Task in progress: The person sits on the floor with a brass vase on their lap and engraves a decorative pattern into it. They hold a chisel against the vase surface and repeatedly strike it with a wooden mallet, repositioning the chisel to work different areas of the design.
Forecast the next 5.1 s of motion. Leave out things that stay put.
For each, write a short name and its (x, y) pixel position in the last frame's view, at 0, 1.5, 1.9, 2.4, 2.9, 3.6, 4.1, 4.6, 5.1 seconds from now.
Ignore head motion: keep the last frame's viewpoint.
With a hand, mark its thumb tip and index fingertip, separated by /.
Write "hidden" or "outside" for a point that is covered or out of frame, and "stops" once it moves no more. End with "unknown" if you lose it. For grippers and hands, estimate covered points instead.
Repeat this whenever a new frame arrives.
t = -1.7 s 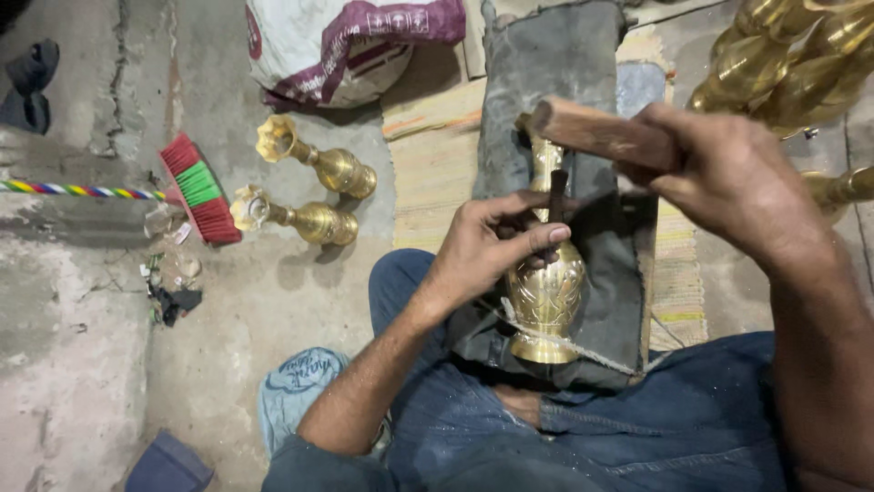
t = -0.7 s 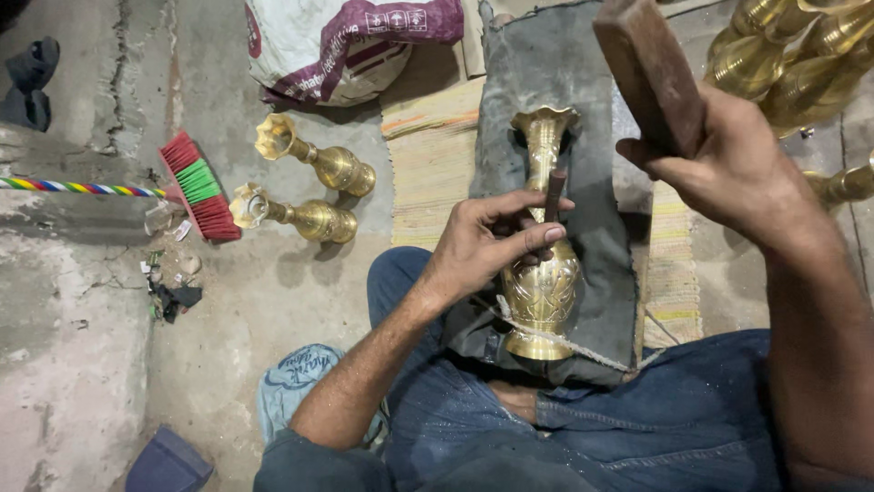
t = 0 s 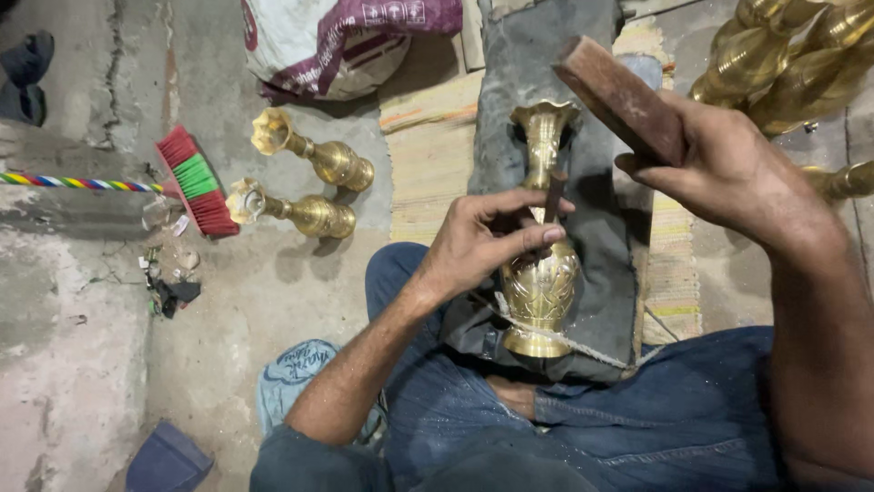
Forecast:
wooden mallet stick: (628, 107) (626, 122) (610, 145) (638, 99) (612, 140) (609, 152) (632, 114) (629, 134) (659, 79)
right hand: (632, 172)/(648, 143) (637, 172)/(644, 144) (651, 173)/(649, 122) (628, 178)/(633, 144) (642, 182)/(642, 155) (648, 188)/(654, 147) (644, 160)/(666, 134) (652, 169)/(662, 149) (657, 173)/(676, 148)

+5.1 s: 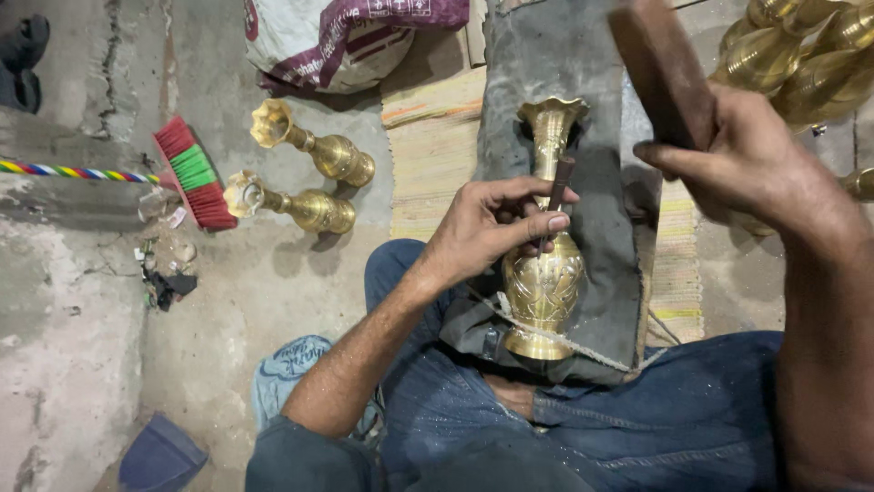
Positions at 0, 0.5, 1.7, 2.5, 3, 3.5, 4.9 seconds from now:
wooden mallet stick: (666, 79) (650, 85) (633, 117) (698, 97) (644, 104) (603, 153) (617, 123)
right hand: (661, 175)/(681, 150) (635, 159)/(649, 120) (635, 174)/(641, 136) (640, 126)/(650, 122) (634, 158)/(651, 133) (656, 195)/(658, 158) (642, 173)/(657, 133)

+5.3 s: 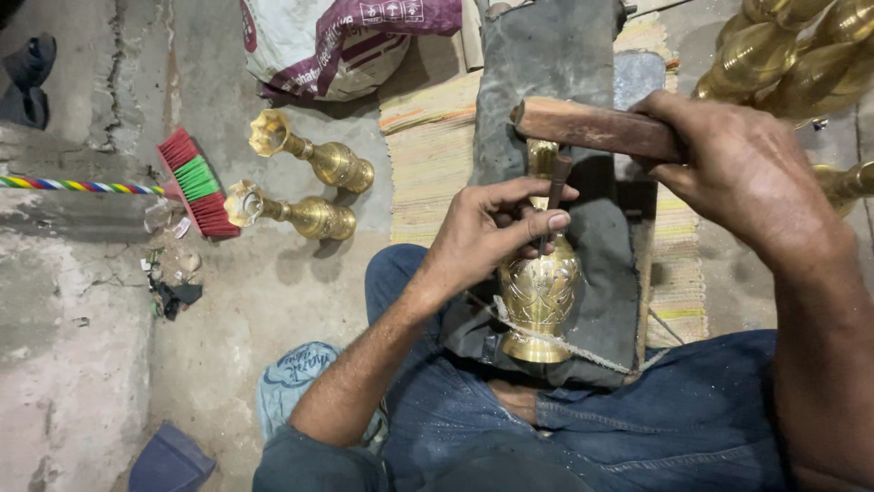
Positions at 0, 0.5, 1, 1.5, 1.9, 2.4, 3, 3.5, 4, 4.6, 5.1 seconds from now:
wooden mallet stick: (604, 130) (608, 145) (615, 137) (640, 89) (642, 83) (600, 145) (605, 138) (590, 148) (616, 114) (615, 112) (599, 140)
right hand: (645, 166)/(644, 114) (653, 182)/(659, 151) (644, 182)/(644, 113) (638, 173)/(663, 160) (647, 176)/(665, 158) (658, 185)/(656, 141) (642, 164)/(658, 122) (644, 175)/(646, 141) (622, 169)/(645, 142) (646, 138)/(664, 111) (630, 175)/(626, 119)

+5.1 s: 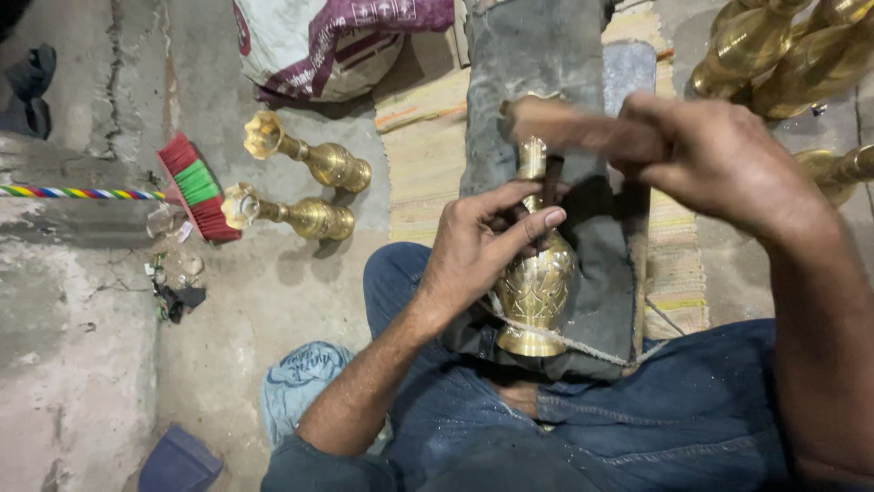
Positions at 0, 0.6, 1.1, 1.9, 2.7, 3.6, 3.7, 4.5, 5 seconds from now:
wooden mallet stick: (593, 133) (588, 137) (592, 122) (558, 209) (629, 139) (697, 161) (750, 149) (692, 168) (693, 168)
dark metal chisel: (549, 191) (551, 191) (544, 188) (487, 251) (570, 232) stops
left hand: (553, 220)/(553, 192) (560, 219)/(565, 188) (548, 213)/(551, 184) (493, 264)/(488, 248) (562, 268)/(569, 218) (557, 266)/(568, 222) (556, 267)/(565, 222) (554, 272)/(563, 228) (552, 265)/(561, 220)
right hand: (625, 167)/(620, 110) (638, 169)/(638, 134) (632, 152)/(643, 119) (553, 274)/(583, 216) (639, 192)/(671, 144) (678, 184)/(717, 154) (678, 181)/(719, 164) (659, 204)/(689, 170) (672, 209)/(697, 185)

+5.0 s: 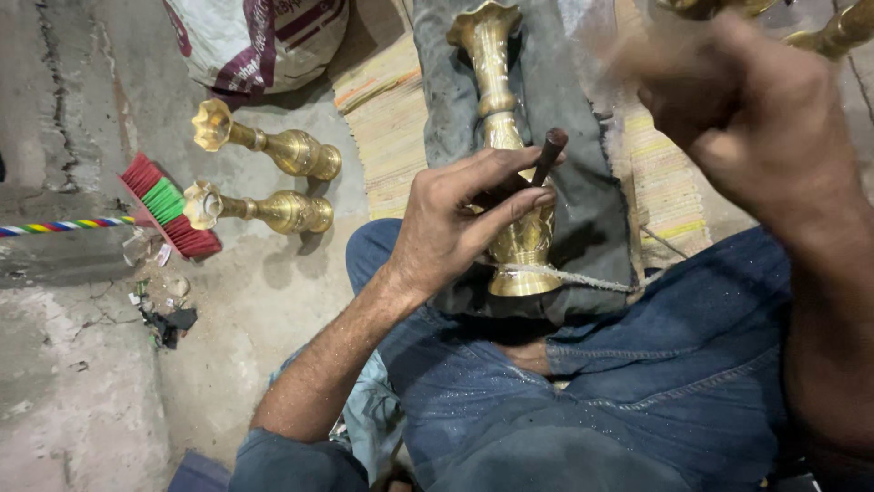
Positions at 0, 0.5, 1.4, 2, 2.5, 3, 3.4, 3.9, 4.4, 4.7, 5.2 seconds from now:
wooden mallet stick: (669, 68) (676, 65) (693, 59) (609, 117) (622, 108) (660, 73) (641, 93) (708, 61) (626, 104) (695, 67) outside
dark metal chisel: (545, 163) (543, 160) (539, 156) (534, 172) (537, 167) (544, 158) (545, 159) (543, 159) (539, 163) (542, 161) (463, 107)
left hand: (536, 202)/(538, 151) (539, 203)/(540, 152) (531, 198)/(536, 149) (532, 199)/(534, 155) (534, 199)/(533, 158) (534, 195)/(541, 144) (534, 195)/(544, 146) (530, 199)/(542, 148) (529, 195)/(541, 147) (526, 197)/(540, 149) (481, 138)/(481, 93)
right hand: (654, 119)/(676, 85) (657, 115)/(686, 75) (643, 116)/(666, 57) (663, 132)/(683, 108) (669, 116)/(686, 74) (670, 101)/(698, 76) (665, 111)/(700, 68) (660, 115)/(695, 65) (675, 114)/(696, 75) (646, 116)/(684, 72) outside

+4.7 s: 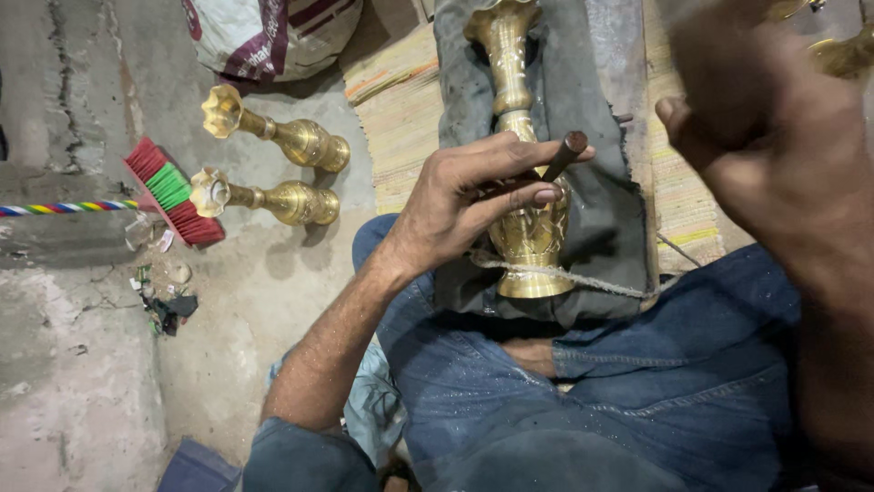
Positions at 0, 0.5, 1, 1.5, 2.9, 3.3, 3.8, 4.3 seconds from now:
wooden mallet stick: (724, 71) outside (584, 49) (559, 92) (643, 9) (643, 12) (588, 43) (577, 73)
dark metal chisel: (560, 161) (481, 103) (550, 153) (537, 160) (542, 146) (544, 141) stops
left hand: (541, 197)/(558, 149) (498, 136)/(500, 89) (543, 191)/(547, 141) (535, 195)/(541, 141) (536, 185)/(545, 130) (540, 180)/(552, 131) (541, 180)/(553, 124) (541, 176)/(556, 140)
right hand: (669, 119)/(711, 76) outside (601, 78)/(617, 30) (616, 91)/(608, 46) (603, 88)/(619, 11) (603, 74)/(635, 33) (631, 85)/(632, 58) (646, 62)/(650, 20)

